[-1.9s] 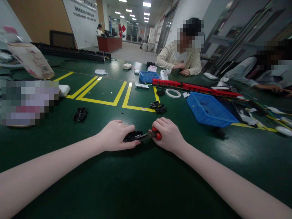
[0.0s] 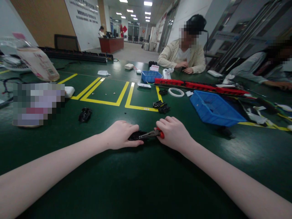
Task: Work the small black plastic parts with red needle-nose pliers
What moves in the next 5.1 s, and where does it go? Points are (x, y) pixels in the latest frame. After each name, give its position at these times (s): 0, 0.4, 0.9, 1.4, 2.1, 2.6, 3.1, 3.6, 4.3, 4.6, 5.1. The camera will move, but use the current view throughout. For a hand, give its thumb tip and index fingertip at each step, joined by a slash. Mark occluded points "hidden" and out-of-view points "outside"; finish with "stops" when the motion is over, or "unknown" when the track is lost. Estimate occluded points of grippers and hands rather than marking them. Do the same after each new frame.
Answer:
red needle-nose pliers: (159, 133) (158, 134) (159, 134) (158, 134) (160, 133) (159, 133) (153, 134) (152, 133) (168, 130) (171, 132) (172, 133)
left hand: (143, 142)/(134, 135) (144, 144)/(135, 135) (143, 143)/(134, 135) (143, 141)/(134, 135) (143, 142)/(134, 135) (142, 142)/(134, 135) (142, 142)/(134, 135) (143, 141)/(135, 135) (140, 153)/(147, 122) (136, 153)/(145, 124) (139, 153)/(141, 134)
right hand: (157, 131)/(158, 130) (157, 133)/(158, 131) (157, 132)/(159, 131) (158, 135)/(158, 133) (151, 136)/(159, 131) (147, 137)/(158, 133) (153, 128)/(158, 134) (153, 126)/(158, 129) (169, 130)/(170, 119) (177, 142)/(179, 123) (177, 143)/(179, 129)

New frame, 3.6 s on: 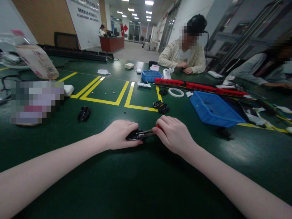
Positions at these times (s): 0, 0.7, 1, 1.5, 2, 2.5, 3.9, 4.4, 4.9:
red needle-nose pliers: (151, 133) (167, 130) (170, 132) (171, 133) (164, 143) stops
small black plastic part: (136, 136) (137, 138) (134, 138) (131, 139) (131, 143) stops
left hand: (142, 141)/(134, 135) (139, 153)/(147, 122) (135, 153)/(145, 124) (138, 153)/(140, 134) (137, 157)/(139, 135) (137, 158)/(139, 136) (136, 157)/(138, 136) (136, 157)/(138, 136) (138, 155)/(138, 135)
right hand: (152, 126)/(157, 129) (168, 131)/(169, 120) (176, 142)/(178, 123) (176, 144)/(179, 129) (171, 155)/(169, 134) (172, 158)/(169, 136) stops

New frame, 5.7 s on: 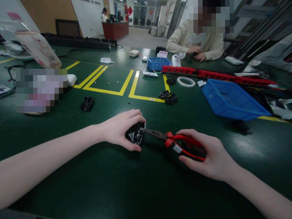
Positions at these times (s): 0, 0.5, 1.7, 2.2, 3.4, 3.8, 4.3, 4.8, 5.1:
red needle-nose pliers: (170, 140) (170, 141) (171, 140) (170, 142) (175, 142) (176, 145) stops
small black plastic part: (136, 134) (135, 134) (136, 134) (136, 135) (140, 138) (141, 140) stops
left hand: (141, 150)/(145, 124) (141, 150)/(145, 125) (141, 153)/(149, 123) (141, 152)/(148, 126) (149, 154)/(153, 132) (146, 154)/(154, 129) (148, 158)/(154, 129) (149, 160)/(155, 131) (148, 161)/(154, 132)
right hand: (180, 154)/(176, 133) (179, 155)/(176, 133) (181, 156)/(176, 133) (181, 158)/(173, 133) (184, 150)/(180, 133) (184, 154)/(178, 137) (182, 156)/(174, 141) (185, 152)/(178, 137) (183, 153)/(178, 138)

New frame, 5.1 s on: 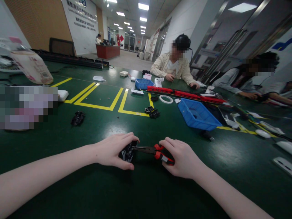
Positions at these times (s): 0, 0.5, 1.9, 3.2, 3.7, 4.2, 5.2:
red needle-nose pliers: (158, 152) (157, 152) (162, 148) hidden (161, 140) (157, 149) (159, 150)
small black plastic part: (128, 151) (129, 152) (132, 148) (133, 142) (130, 142) stops
left hand: (134, 168)/(139, 142) (132, 165)/(139, 141) (134, 151)/(140, 141) (133, 146)/(135, 144) stops
right hand: (163, 159)/(159, 147) (162, 159)/(158, 147) (168, 155)/(162, 142) unknown

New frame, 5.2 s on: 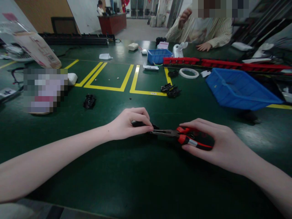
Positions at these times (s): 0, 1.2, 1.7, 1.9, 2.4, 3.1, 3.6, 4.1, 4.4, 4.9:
red needle-nose pliers: (182, 135) (183, 132) (184, 132) (182, 134) (185, 140) (180, 145) (182, 144) (181, 144) (183, 145) (183, 147)
small black plastic part: (146, 127) (146, 127) (146, 128) (146, 127) (146, 136) (146, 138) (145, 138) (146, 138) (146, 139) (147, 141)
left hand: (151, 129)/(152, 130) (152, 129)/(151, 129) (150, 139)/(152, 121) (149, 135)/(151, 123) (152, 147)/(152, 129) (152, 148)/(142, 135) (151, 148)/(142, 135) (152, 149)/(142, 135) (152, 149)/(143, 136) (151, 151)/(144, 137)
right hand: (183, 146)/(179, 128) (181, 141)/(179, 128) (183, 141)/(180, 127) (182, 143)/(179, 128) (183, 149)/(180, 135) (180, 153)/(177, 138) (181, 153)/(178, 138) (182, 153)/(178, 138) (185, 154)/(180, 138) (189, 155)/(181, 138)

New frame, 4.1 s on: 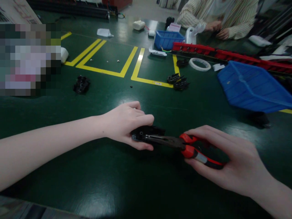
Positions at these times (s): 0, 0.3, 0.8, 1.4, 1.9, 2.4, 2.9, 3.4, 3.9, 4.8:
red needle-nose pliers: (188, 145) (190, 147) (190, 148) (186, 145) (188, 143) (187, 143) (188, 138) stops
small black plastic part: (147, 134) (147, 135) (147, 137) (147, 135) (148, 133) (149, 133) (150, 126) (154, 129) (151, 129) (150, 125)
left hand: (154, 147)/(143, 130) (154, 148)/(143, 131) (151, 149)/(144, 132) (153, 147)/(144, 130) (154, 146)/(145, 129) (154, 145)/(145, 129) (156, 138)/(157, 121) (155, 137)/(154, 125) (155, 139)/(151, 125) (152, 137)/(160, 121)
right hand: (187, 154)/(185, 137) (191, 156)/(188, 138) (196, 158)/(188, 137) (189, 155)/(184, 136) (188, 155)/(185, 136) (188, 154)/(185, 135) (188, 148)/(184, 132) (190, 150)/(186, 134) (190, 149)/(186, 135) (189, 147)/(186, 133)

